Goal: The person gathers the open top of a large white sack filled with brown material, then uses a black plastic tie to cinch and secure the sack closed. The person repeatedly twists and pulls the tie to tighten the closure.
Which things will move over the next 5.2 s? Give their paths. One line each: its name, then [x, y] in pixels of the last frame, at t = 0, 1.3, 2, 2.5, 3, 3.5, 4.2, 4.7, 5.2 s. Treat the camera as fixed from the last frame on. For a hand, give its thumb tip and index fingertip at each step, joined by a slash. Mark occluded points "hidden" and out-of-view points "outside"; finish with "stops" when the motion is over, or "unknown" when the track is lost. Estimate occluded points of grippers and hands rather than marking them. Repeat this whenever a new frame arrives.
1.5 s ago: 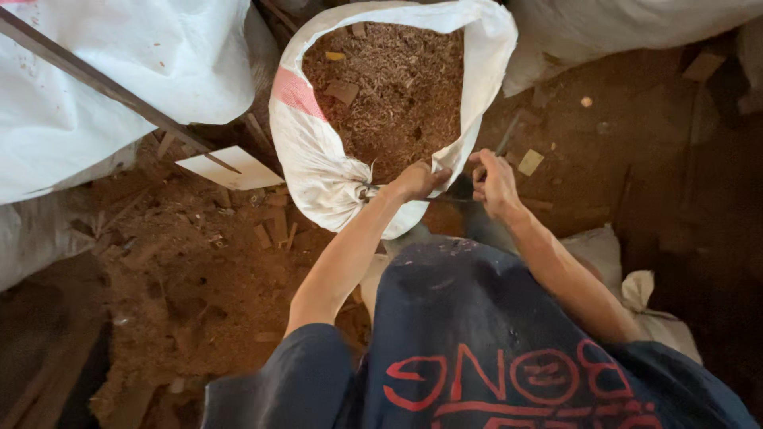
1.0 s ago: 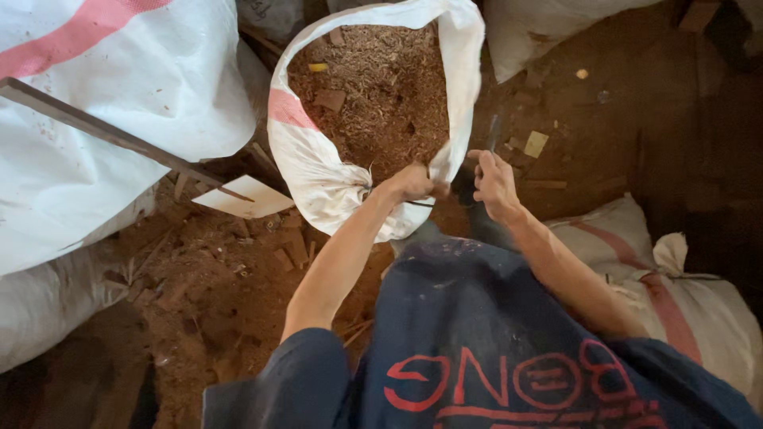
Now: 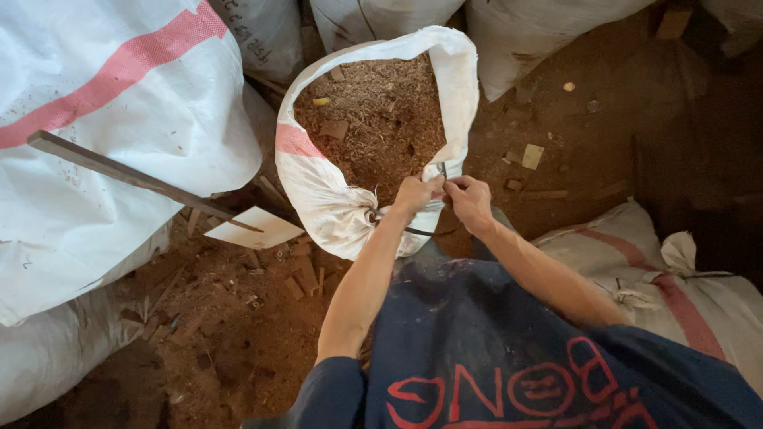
white sack with red stripe, filled with brown material: [376, 137] [380, 132] [332, 143] [317, 146] [346, 141] [341, 149] [343, 149] [338, 148] [335, 148]
black plastic tie: [451, 205] [378, 147] [329, 125] [297, 148] [303, 129] [321, 155] [329, 166] stops
left hand: [441, 177]/[438, 187] [349, 129]/[349, 127] [345, 189]/[309, 187] [340, 189]/[304, 189] [313, 163]/[320, 170] [315, 179]/[313, 187] [314, 177]/[325, 186] [307, 176]/[327, 185] [318, 178]/[327, 183]
right hand: [447, 184]/[446, 187] [464, 156]/[461, 144] [318, 113]/[326, 125] [280, 124]/[287, 135] [312, 132]/[318, 144] [330, 159]/[335, 170] [330, 169]/[334, 175] stops

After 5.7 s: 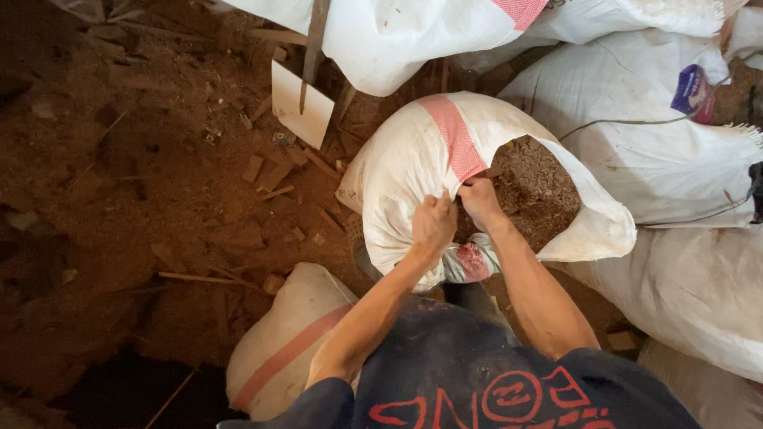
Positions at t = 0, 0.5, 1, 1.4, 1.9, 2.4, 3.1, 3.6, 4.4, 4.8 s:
white sack with red stripe, filled with brown material: [479, 188] [479, 188] [480, 186] [483, 192] [494, 198] [485, 200] [482, 179] [480, 181] [472, 183] [478, 174]
black plastic tie: [460, 188] [446, 194] [441, 193] [435, 199] [437, 184] [453, 195] [451, 96] [471, 124] [499, 230] [532, 201]
left hand: [451, 203]/[447, 191] [452, 208]/[447, 194] [460, 208]/[455, 206] [435, 183]/[432, 181] [446, 189]/[440, 181] [449, 198]/[431, 176] [479, 233]/[465, 208] [465, 231]/[462, 206] [475, 222]/[469, 187] [476, 221]/[466, 188]
right hand: [454, 186]/[450, 183] [455, 185]/[439, 189] [444, 182]/[437, 197] [444, 187]/[437, 192] [473, 191]/[474, 183] [460, 195]/[456, 193] [457, 100]/[462, 113] [473, 95]/[479, 112] [520, 233]/[525, 252] [542, 210]/[548, 228]

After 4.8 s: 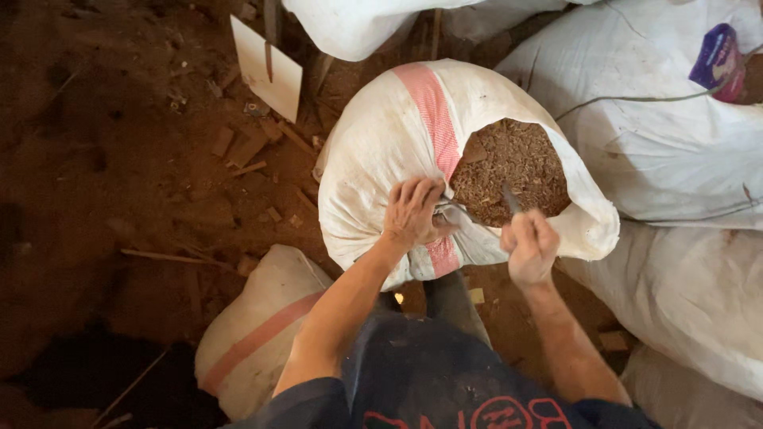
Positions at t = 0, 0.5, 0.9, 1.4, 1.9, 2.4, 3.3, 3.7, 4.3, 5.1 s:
white sack with red stripe, filled with brown material: [455, 169] [453, 155] [458, 155] [457, 180] [482, 215] [484, 215] [426, 192] [418, 192] [457, 214] [454, 211]
black plastic tie: [510, 205] [449, 120] [429, 101] [494, 247] [507, 282] [527, 269] [460, 209] [391, 225] [487, 290] [551, 299]
left hand: [452, 222]/[441, 185] [448, 203]/[437, 183] [449, 189]/[433, 174] [445, 210]/[443, 190] [458, 233]/[457, 218] [445, 260]/[437, 221] [408, 255]/[398, 216] [405, 249]/[399, 235] [437, 246]/[433, 236] [497, 240]/[484, 239]
right hand: [520, 216]/[525, 236] [453, 90]/[458, 113] [425, 60]/[435, 84] [514, 257]/[519, 278] [532, 283]/[532, 305] [539, 274]/[537, 296] [478, 220]/[485, 243] [448, 164]/[456, 192] [530, 301]/[524, 321] [539, 305]/[530, 304]

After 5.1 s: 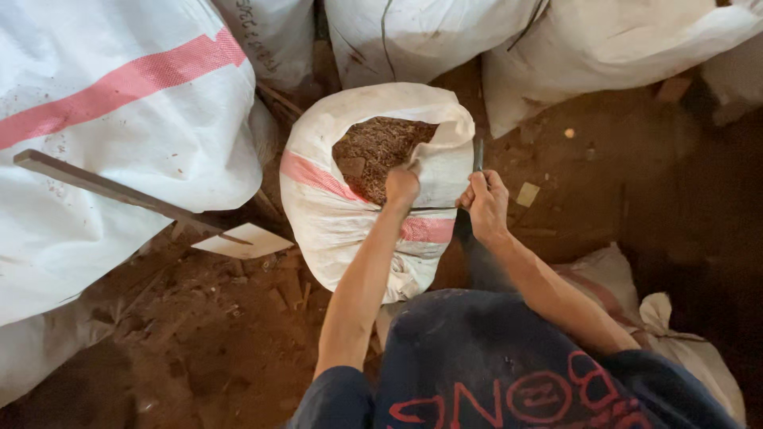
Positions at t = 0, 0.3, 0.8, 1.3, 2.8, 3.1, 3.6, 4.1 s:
white sack with red stripe, filled with brown material: [376, 185] [378, 181] [380, 177] [379, 181] [373, 170] [371, 173] [343, 176] [327, 175]
black plastic tie: [478, 161] [462, 171] [453, 174] [444, 184] [429, 201] [391, 156] [360, 151] [279, 128]
left hand: [422, 164]/[419, 171] [431, 182]/[421, 188] [432, 188]/[438, 202] [429, 182]/[434, 189] [418, 175]/[420, 175] [387, 164]/[386, 158] [347, 161]/[327, 154] [357, 190]/[316, 184]
right hand: [476, 175]/[472, 181] [462, 175]/[459, 182] [454, 183]/[451, 191] [448, 191]/[446, 193] [439, 182]/[430, 185] [448, 173]/[442, 170] [376, 158]/[375, 155] [297, 133]/[305, 145]

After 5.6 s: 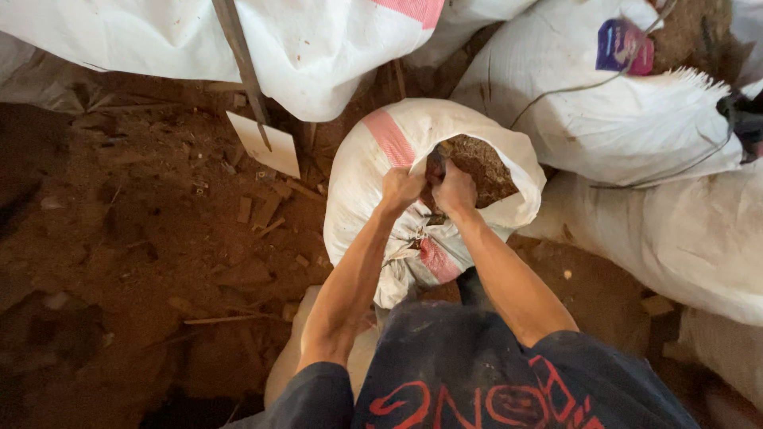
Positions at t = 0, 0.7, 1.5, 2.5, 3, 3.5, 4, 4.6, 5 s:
white sack with red stripe, filled with brown material: [429, 197] [427, 175] [419, 188] [414, 180] [413, 176] [412, 175] [423, 181] [419, 176] [425, 171]
black plastic tie: [436, 164] [436, 153] [436, 162] [433, 182] [426, 171] [405, 174] [411, 175] [408, 163] [414, 137]
left hand: [420, 181]/[419, 188] [422, 165]/[422, 169] [416, 169]/[413, 177] [422, 182]/[421, 173] [421, 179]/[423, 172] [397, 162]/[399, 166] [406, 173]/[410, 172] [414, 164]/[414, 158] [460, 212]/[424, 166]
right hand: [432, 182]/[439, 173] [431, 155]/[437, 146] [437, 169]/[440, 168] [425, 164]/[415, 165] [423, 152]/[408, 159] [416, 161]/[405, 166] [426, 161]/[424, 159] [418, 167]/[416, 158] [418, 141]/[420, 146]

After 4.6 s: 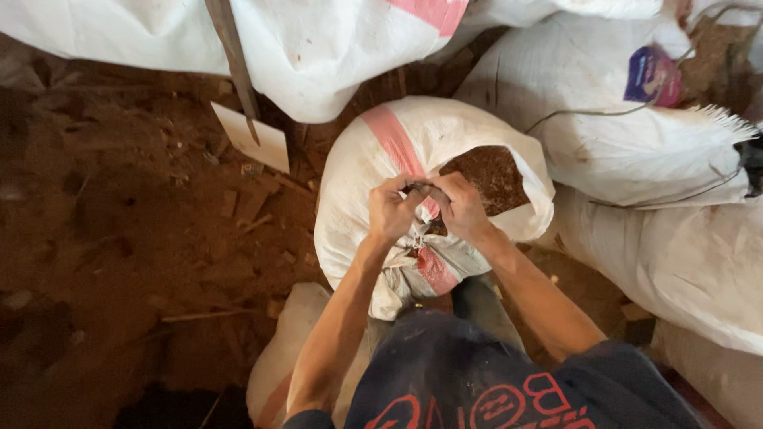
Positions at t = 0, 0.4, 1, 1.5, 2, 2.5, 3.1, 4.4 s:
white sack with red stripe, filled with brown material: [429, 200] [432, 190] [430, 186] [415, 198] [425, 209] [433, 212] [457, 212] [470, 208]
black plastic tie: [418, 186] [427, 159] [376, 116] [474, 210] [486, 224] [504, 232] [517, 196] [546, 215]
left hand: [425, 188]/[424, 179] [465, 235]/[431, 185] [459, 214]/[447, 197] [441, 216]/[436, 204] [456, 222]/[439, 185] [464, 221]/[445, 174] [508, 176]/[481, 133] [510, 199]/[494, 114]
right hand: [429, 191]/[427, 181] [432, 165]/[432, 169] [383, 109]/[388, 123] [491, 205]/[492, 215] [514, 220]/[510, 230] [537, 227]/[535, 236] [556, 163]/[550, 174] [577, 196]/[570, 216]

